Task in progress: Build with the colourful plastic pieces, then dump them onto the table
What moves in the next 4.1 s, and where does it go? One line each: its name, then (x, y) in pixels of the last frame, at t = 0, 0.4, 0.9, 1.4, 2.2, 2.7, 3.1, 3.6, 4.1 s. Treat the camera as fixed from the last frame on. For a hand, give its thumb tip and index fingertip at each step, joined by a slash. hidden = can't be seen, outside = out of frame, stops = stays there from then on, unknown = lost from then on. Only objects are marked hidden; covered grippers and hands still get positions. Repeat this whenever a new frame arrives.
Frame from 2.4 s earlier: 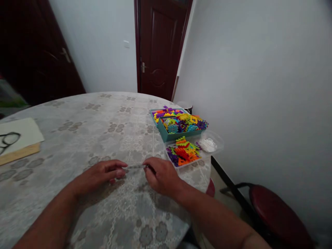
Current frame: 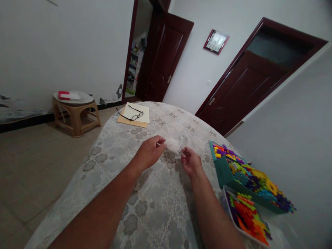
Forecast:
clear plastic bowl: (175, 144) (182, 140) (183, 151) (163, 170) (120, 124) (133, 134) stops
bunch of small white plastic pieces: (173, 145) (175, 148) (176, 147) (176, 147) (176, 147) (179, 147) (180, 146) (173, 150) (182, 152)
left hand: (165, 145)/(165, 143) (165, 151)/(165, 149) (171, 146)/(169, 149) (156, 149)/(158, 142) (132, 124)/(128, 125) (172, 151)/(171, 148) (184, 160)/(183, 160) (179, 142)/(178, 134) (184, 161)/(184, 152)
right hand: (186, 147)/(187, 149) (193, 145)/(195, 148) (196, 167)/(193, 167) (181, 180)/(182, 166) (174, 180)/(169, 174) (186, 173)/(181, 170) (189, 172)/(185, 168) stops

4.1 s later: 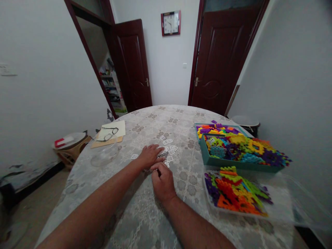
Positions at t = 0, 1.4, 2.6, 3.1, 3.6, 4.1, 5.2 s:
bunch of small white plastic pieces: (161, 151) (156, 161) stops
clear plastic box with hinged lid: (244, 194) (240, 191) (207, 177) (183, 139) (173, 127) (174, 124) (231, 205)
bunch of colourful flat toothed pieces: (237, 191) (237, 191) (196, 171) (173, 143) (157, 149) (152, 154) (152, 154)
left hand: (164, 159)/(164, 149) (153, 167)/(156, 161) (145, 171)/(148, 166) (143, 170)/(145, 165) (142, 170)/(145, 164) (140, 169)/(143, 163) (141, 167)/(144, 161)
right hand: (156, 172)/(151, 171) (273, 224)/(269, 213) (206, 197)/(215, 196) (186, 148)/(190, 148) (176, 138)/(179, 137) (175, 134)/(179, 135) outside/(263, 247)

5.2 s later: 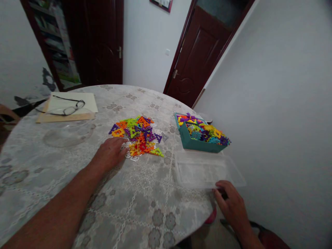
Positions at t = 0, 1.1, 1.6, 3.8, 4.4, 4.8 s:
bunch of small white plastic pieces: (133, 151) (133, 151) (142, 145) (129, 141) (129, 141) hidden
clear plastic box with hinged lid: (201, 170) (211, 169) stops
teal cardboard box: (203, 139) (203, 139) (203, 139) (209, 140) (210, 134) (173, 133)
bunch of colourful square gear pieces: (206, 133) (206, 133) (206, 133) (212, 135) (213, 128) (175, 123)
left hand: (127, 147)/(128, 143) (130, 136)/(130, 131) (150, 134)/(147, 126) (195, 131)/(189, 134) (198, 123)/(186, 125) (141, 118)/(141, 124)
right hand: (216, 189)/(217, 188) (130, 193)/(127, 193) (131, 193)/(130, 192) (228, 137)/(222, 140) (231, 133)/(223, 133) (203, 123)/(192, 124)

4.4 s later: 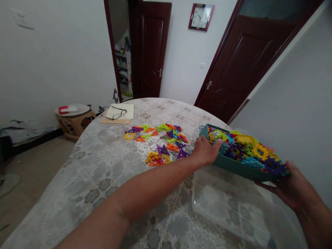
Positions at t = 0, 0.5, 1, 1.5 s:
teal cardboard box: (243, 158) (185, 146) (139, 165) (140, 161)
bunch of colourful square gear pieces: (246, 150) (188, 136) (145, 150) (149, 141)
left hand: (221, 139)/(208, 140) (150, 126)/(154, 132) (110, 139)/(118, 145) (110, 134)/(117, 139)
right hand: (284, 163)/(267, 160) (225, 140)/(213, 139) (183, 166)/(178, 175) (180, 164)/(183, 173)

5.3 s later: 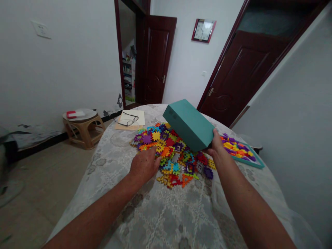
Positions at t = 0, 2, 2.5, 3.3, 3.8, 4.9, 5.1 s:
teal cardboard box: (189, 124) (221, 162) (283, 172) (278, 176) (272, 176) (262, 174) (260, 174)
left hand: (159, 158)/(156, 149) (195, 143)/(190, 133) (191, 157)/(183, 150) (190, 160)/(183, 153) (189, 159)/(183, 154) stops
right hand: (214, 130)/(205, 133) (252, 195)/(242, 194) (295, 197)/(287, 190) (287, 195)/(279, 190) (280, 195)/(274, 190) (270, 193)/(263, 188) (269, 192)/(263, 188)

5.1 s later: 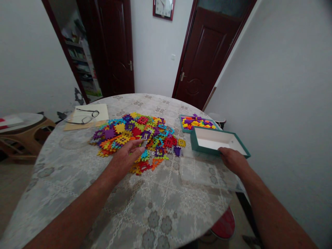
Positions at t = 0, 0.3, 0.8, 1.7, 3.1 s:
teal cardboard box: (218, 142) (216, 143) (213, 143) (210, 140) (209, 140)
left hand: (146, 147)/(143, 143) (145, 147)/(143, 143) (146, 148)/(144, 144) (147, 151)/(145, 146) (176, 152)/(175, 146)
right hand: (222, 155)/(219, 153) (221, 155)/(217, 153) (211, 155)/(210, 152) (209, 154)/(205, 150) (227, 130)/(227, 131)

